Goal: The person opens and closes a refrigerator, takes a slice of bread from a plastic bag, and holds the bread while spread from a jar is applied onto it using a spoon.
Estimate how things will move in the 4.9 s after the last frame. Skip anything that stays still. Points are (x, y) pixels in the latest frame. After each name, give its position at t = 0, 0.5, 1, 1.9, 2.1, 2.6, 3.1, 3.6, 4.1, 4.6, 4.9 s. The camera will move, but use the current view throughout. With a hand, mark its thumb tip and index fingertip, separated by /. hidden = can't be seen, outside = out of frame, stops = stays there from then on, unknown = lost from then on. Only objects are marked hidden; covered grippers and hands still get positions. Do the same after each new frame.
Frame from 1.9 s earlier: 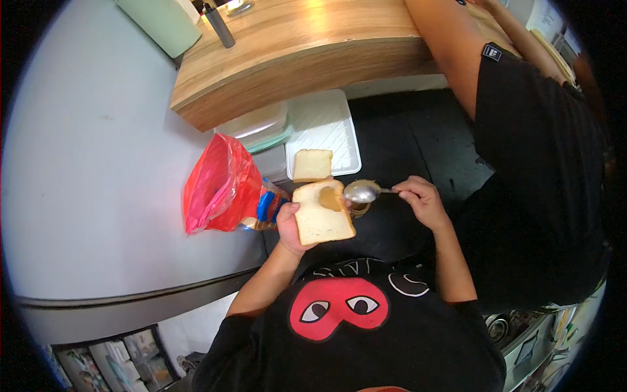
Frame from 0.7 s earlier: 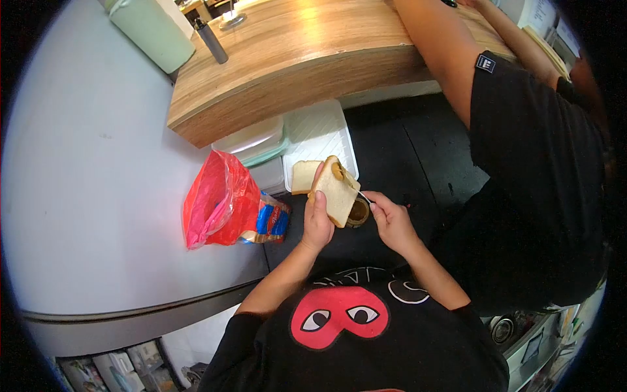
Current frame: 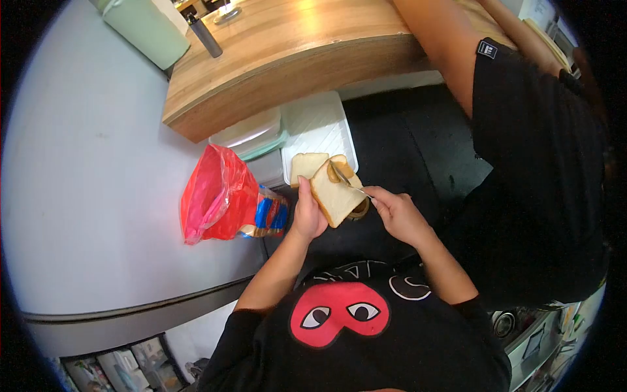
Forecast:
bread slice with brown spread: (337, 190) (337, 193) (340, 200) (335, 215) (335, 215) (338, 214) (337, 215) (331, 201) (330, 201) (326, 195) (323, 193)
metal spoon: (352, 185) (342, 195) (340, 206) (369, 197) (363, 198) (348, 207) (347, 206) (364, 187) (353, 193) (345, 214) (360, 193)
left hand: (300, 177)/(330, 163) (303, 173)/(336, 165) (301, 174)/(344, 173) (305, 190)/(335, 182) (311, 188)/(336, 181) (305, 181)/(342, 182) (310, 194)/(338, 195) (297, 188)/(326, 182) (296, 183)/(325, 178) (289, 176)/(321, 171) (287, 178)/(316, 169)
right hand: (375, 202)/(366, 191) (368, 208)/(358, 199) (368, 216)/(357, 208) (391, 207)/(384, 201) (390, 209)/(381, 200) (375, 220)/(365, 211) (369, 216)/(359, 209) (387, 202)/(379, 194) (377, 206)/(368, 197) (374, 221)/(364, 217) (387, 203)/(376, 195)

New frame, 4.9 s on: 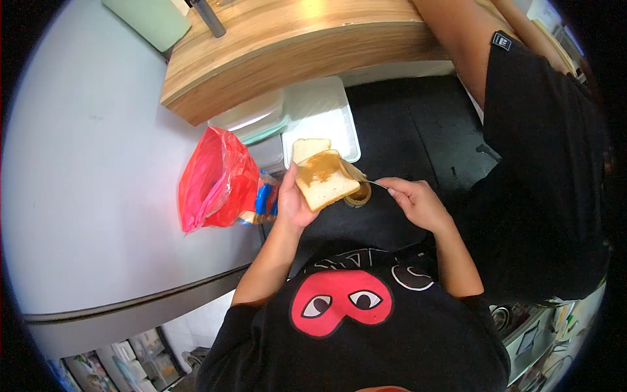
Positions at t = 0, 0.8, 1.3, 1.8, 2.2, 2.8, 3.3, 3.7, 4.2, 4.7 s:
bread slice with brown spread: (326, 179) (328, 173) (325, 173) (326, 170) (315, 176) (319, 212) (312, 157) (306, 146) stops
metal spoon: (365, 179) (344, 192) (356, 169) (332, 197) (375, 189) (360, 190) (369, 190) (366, 197) (365, 198) (366, 206)
left hand: (290, 163)/(320, 155) (291, 161)/(322, 148) (286, 162)/(319, 149) (285, 158)/(320, 145) (281, 164)/(312, 154) (298, 193)/(319, 199) (287, 144)/(301, 140) (346, 209)/(340, 184) (364, 207)/(355, 178) (363, 216)/(357, 187)
right hand: (392, 191)/(382, 182) (374, 204)/(364, 194) (384, 189)/(374, 174) (365, 212)/(353, 200) (404, 199)/(398, 191) (371, 195)/(374, 196) (381, 194)/(378, 191) (365, 200)/(368, 194) (374, 211)/(371, 206) (376, 213)/(379, 211)

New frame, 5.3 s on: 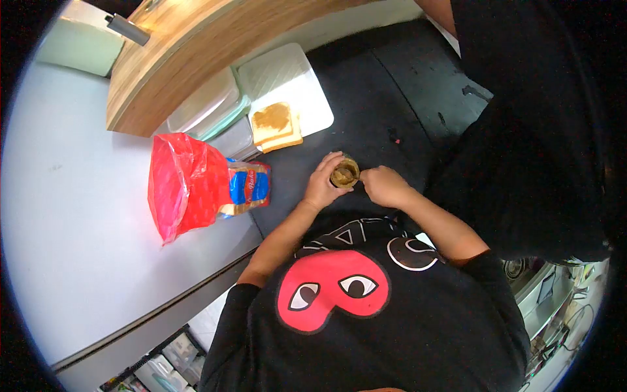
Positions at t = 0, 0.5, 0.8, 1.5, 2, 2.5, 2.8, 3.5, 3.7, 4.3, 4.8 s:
bread slice with brown spread: (272, 123) (272, 123) (272, 123) (272, 123) (277, 122) (284, 114) (287, 133) (283, 137) (284, 140) (283, 144) (285, 147)
metal spoon: (354, 177) (360, 173) (360, 156) (347, 151) (356, 148) (367, 131) (367, 123) (355, 104) (351, 118) (338, 142) (343, 148)
left hand: (350, 188)/(343, 158) (348, 182)/(336, 151) (335, 174)/(317, 148) (261, 139)/(249, 136) (265, 129)/(260, 131) (273, 132)/(273, 112) (277, 160)/(282, 127) (272, 171)/(286, 122) (264, 170)/(283, 120) (244, 157)/(282, 117) (242, 149)/(288, 116)
right hand: (368, 184)/(367, 183) (384, 177)/(377, 180) (389, 165)/(380, 165) (376, 162)/(368, 162) (380, 157)/(373, 158) (386, 151)/(377, 143) (385, 150)/(375, 139) (375, 130)/(367, 116) (368, 131)/(361, 125) (362, 140)/(354, 136) (365, 144)/(358, 142)

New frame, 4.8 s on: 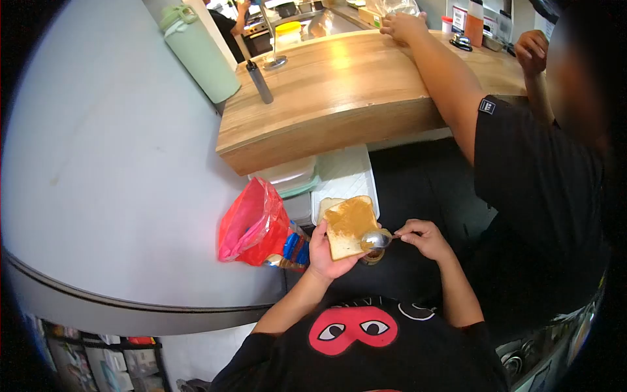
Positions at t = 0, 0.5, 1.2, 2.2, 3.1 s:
bread slice with brown spread: (352, 226) (345, 227) (339, 223) (345, 223) (350, 222)
metal spoon: (386, 238) (414, 222) (383, 231) (364, 243) (393, 230)
left hand: (325, 219)/(360, 207) (316, 218)/(351, 206) (308, 221)/(340, 207) (316, 215)/(345, 204) (312, 215)/(348, 202)
right hand: (402, 239)/(398, 236) (424, 228)/(420, 227) (407, 245)/(397, 233) (389, 259)/(378, 247) (415, 247)/(405, 233)

